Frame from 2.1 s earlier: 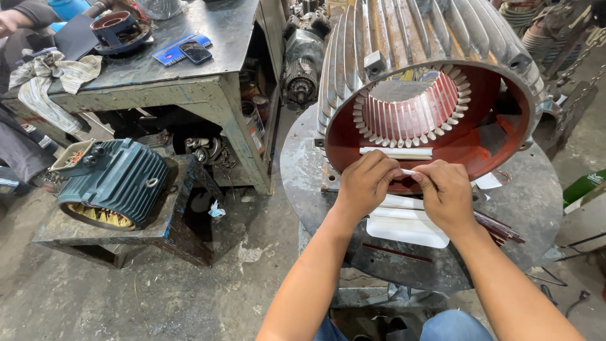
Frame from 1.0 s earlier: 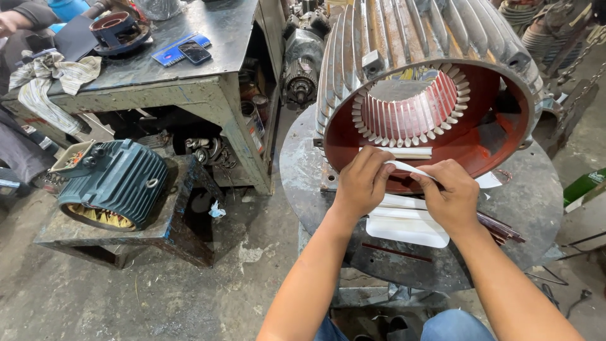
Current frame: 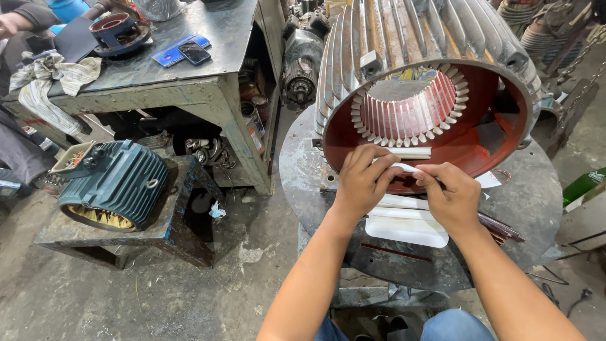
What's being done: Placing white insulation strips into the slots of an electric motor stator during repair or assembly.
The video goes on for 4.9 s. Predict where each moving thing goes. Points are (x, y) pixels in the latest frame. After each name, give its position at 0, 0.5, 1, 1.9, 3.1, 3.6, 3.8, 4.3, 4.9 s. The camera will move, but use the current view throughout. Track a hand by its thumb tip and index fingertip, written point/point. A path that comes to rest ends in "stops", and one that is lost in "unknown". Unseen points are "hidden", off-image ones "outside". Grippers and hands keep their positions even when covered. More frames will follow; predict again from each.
white insulation strip: (406, 168) (407, 169) (408, 168) (410, 169) (413, 168) (412, 167) (413, 163) (404, 151) (398, 153)
left hand: (401, 167)/(397, 160) (397, 166)/(393, 165) (390, 163)/(397, 158) (390, 164)/(397, 165) (385, 166)/(395, 159) (387, 164)/(389, 165) (389, 163)/(390, 161) (390, 160)/(390, 143) (387, 163)/(387, 150)
right hand: (417, 170)/(416, 170) (417, 165)/(415, 166) (423, 166)/(421, 170) (430, 166)/(425, 164) (441, 164)/(433, 165) (438, 164)/(435, 168) (425, 165)/(429, 153) (418, 150)/(417, 140) (411, 153)/(412, 152)

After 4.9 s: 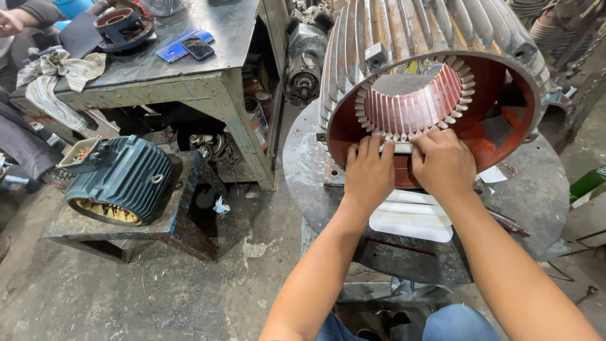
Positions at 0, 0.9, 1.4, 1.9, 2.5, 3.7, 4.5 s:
white insulation strip: (408, 197) (408, 197) (408, 197) (404, 198) (409, 144) (413, 148) (406, 149)
left hand: (390, 158)/(390, 145) (389, 160)/(388, 152) (401, 176)/(399, 158) (396, 203)/(393, 194) (392, 142)/(394, 127) (408, 148)/(408, 150) (390, 148)/(397, 147)
right hand: (415, 148)/(415, 147) (412, 158)/(413, 150) (424, 175)/(420, 158) (421, 205)/(429, 200) (415, 150)/(417, 138) (410, 154)/(415, 157) (411, 156)/(414, 148)

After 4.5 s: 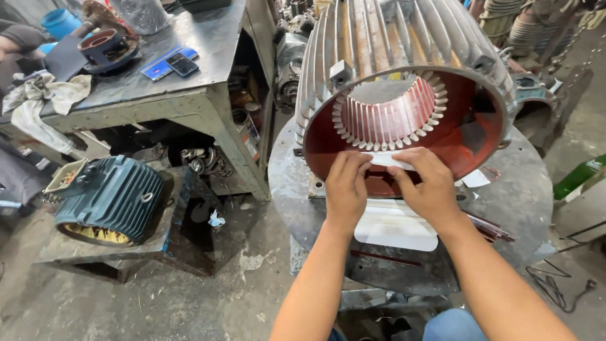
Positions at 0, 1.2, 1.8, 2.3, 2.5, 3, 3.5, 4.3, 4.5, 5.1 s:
white insulation strip: (383, 159) (381, 163) (388, 167) stops
left hand: (365, 159)/(372, 158) (374, 167)/(373, 159) (377, 169)/(379, 166) (378, 170)/(381, 167) (376, 170)/(379, 168) (377, 170)/(381, 167) (378, 169)/(381, 163) (377, 171)/(383, 166) (372, 167)/(378, 158) (374, 168)/(379, 166)
right hand: (388, 166)/(391, 158) (392, 165)/(393, 160) (391, 165)/(395, 151) (386, 171)/(385, 162) (386, 170)/(383, 168) (384, 172)/(382, 166) (385, 166)/(382, 167) (389, 166)/(388, 168) (391, 164)/(390, 163) (395, 166)/(392, 164)

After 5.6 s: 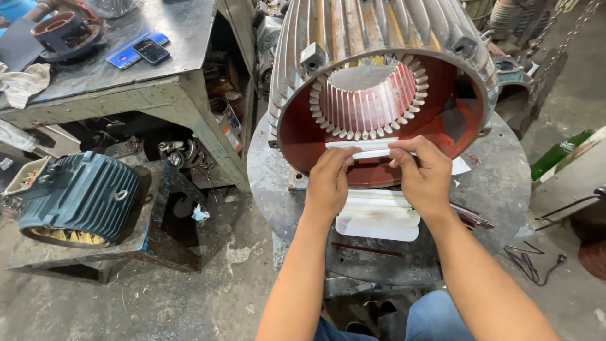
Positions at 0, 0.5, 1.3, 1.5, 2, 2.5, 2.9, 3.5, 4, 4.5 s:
white insulation strip: hidden hidden (373, 199) (373, 199) (373, 199) (373, 199) (375, 205) (370, 156) stops
left hand: (344, 158)/(360, 153) (345, 151)/(355, 142) (343, 158)/(355, 147) (347, 150)/(358, 139) (352, 148)/(351, 143) (359, 158)/(363, 154) (369, 179)/(372, 178) (363, 161)/(364, 153) (368, 162)/(363, 158) (370, 164)/(369, 157)
right hand: (396, 145)/(391, 144) (388, 143)/(393, 144) (385, 149)/(383, 150) (380, 151)/(381, 146) (379, 153)/(387, 152) (379, 207)/(383, 202) (387, 205)/(388, 202) (382, 159)/(377, 149) (380, 156)/(382, 155) (384, 161)/(388, 160)

